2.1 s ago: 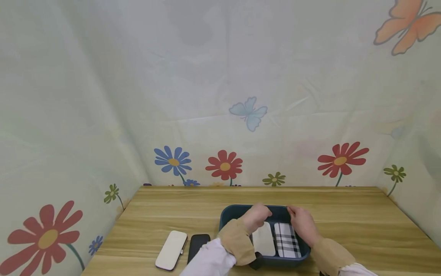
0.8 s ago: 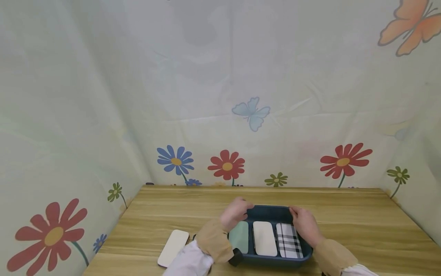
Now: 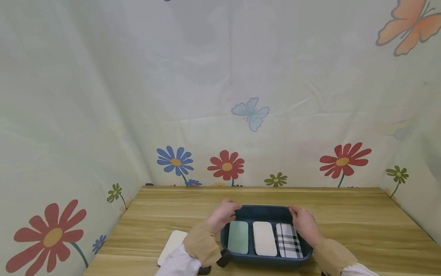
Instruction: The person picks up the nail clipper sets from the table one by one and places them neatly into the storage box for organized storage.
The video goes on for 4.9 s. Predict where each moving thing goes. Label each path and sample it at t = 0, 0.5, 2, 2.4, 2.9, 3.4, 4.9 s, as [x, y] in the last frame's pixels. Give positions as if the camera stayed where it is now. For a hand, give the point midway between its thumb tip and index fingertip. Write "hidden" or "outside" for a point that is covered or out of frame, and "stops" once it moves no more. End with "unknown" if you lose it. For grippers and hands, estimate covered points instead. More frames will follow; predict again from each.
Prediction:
left hand: [241, 202] [230, 200] [199, 207] [189, 208] [180, 212] [177, 218] [182, 234]

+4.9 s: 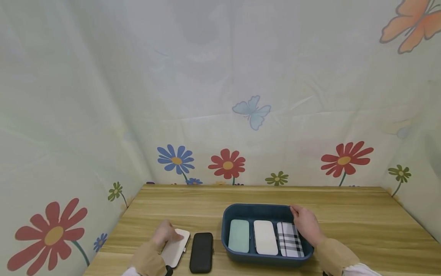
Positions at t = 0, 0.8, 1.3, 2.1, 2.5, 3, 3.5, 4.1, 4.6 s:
white nail clipper case: [175, 248] [175, 247] [176, 247] [177, 243] [177, 242] [177, 239] [177, 237] [179, 235] [184, 230]
left hand: [183, 233] [183, 232] [183, 231] [184, 227] [184, 226] [183, 225] [182, 222] [184, 219] [187, 215]

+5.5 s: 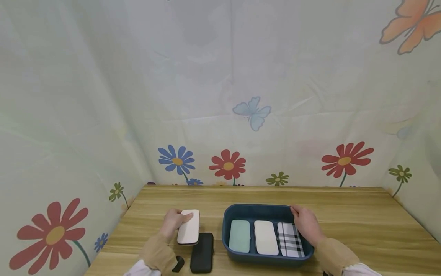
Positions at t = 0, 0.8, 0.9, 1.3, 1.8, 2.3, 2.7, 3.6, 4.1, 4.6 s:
white nail clipper case: [188, 227] [193, 223] [193, 223] [196, 221] [199, 220] [203, 219] [206, 218] [213, 218] [215, 218] [219, 217]
left hand: [191, 211] [197, 209] [198, 209] [201, 208] [204, 207] [207, 206] [211, 205] [216, 204] [219, 205] [223, 204]

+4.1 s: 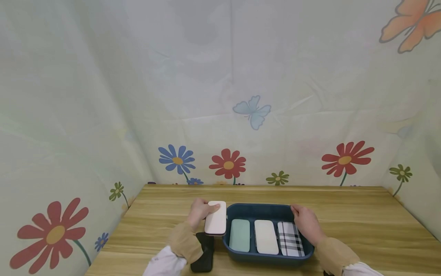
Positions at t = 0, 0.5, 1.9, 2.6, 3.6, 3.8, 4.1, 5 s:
white nail clipper case: [216, 218] [220, 217] [229, 219] [236, 225] [242, 227] [242, 228] [243, 230] [243, 233]
left hand: [219, 204] [223, 203] [231, 205] [238, 209] [243, 210] [243, 212] stops

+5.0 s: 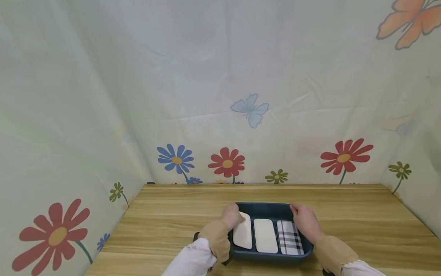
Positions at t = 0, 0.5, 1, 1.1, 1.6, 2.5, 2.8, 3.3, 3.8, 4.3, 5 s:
left hand: [244, 212] [241, 208] [242, 214] [243, 215] [245, 212] [249, 218] [249, 216] [249, 212] [243, 207] [234, 206] [223, 207]

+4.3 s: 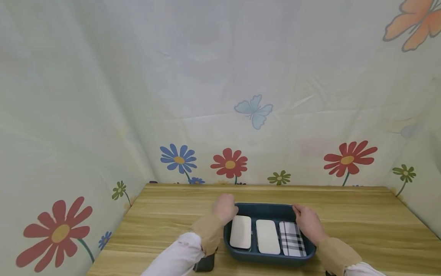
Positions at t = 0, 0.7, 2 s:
left hand: [237, 206] [226, 208] [211, 214]

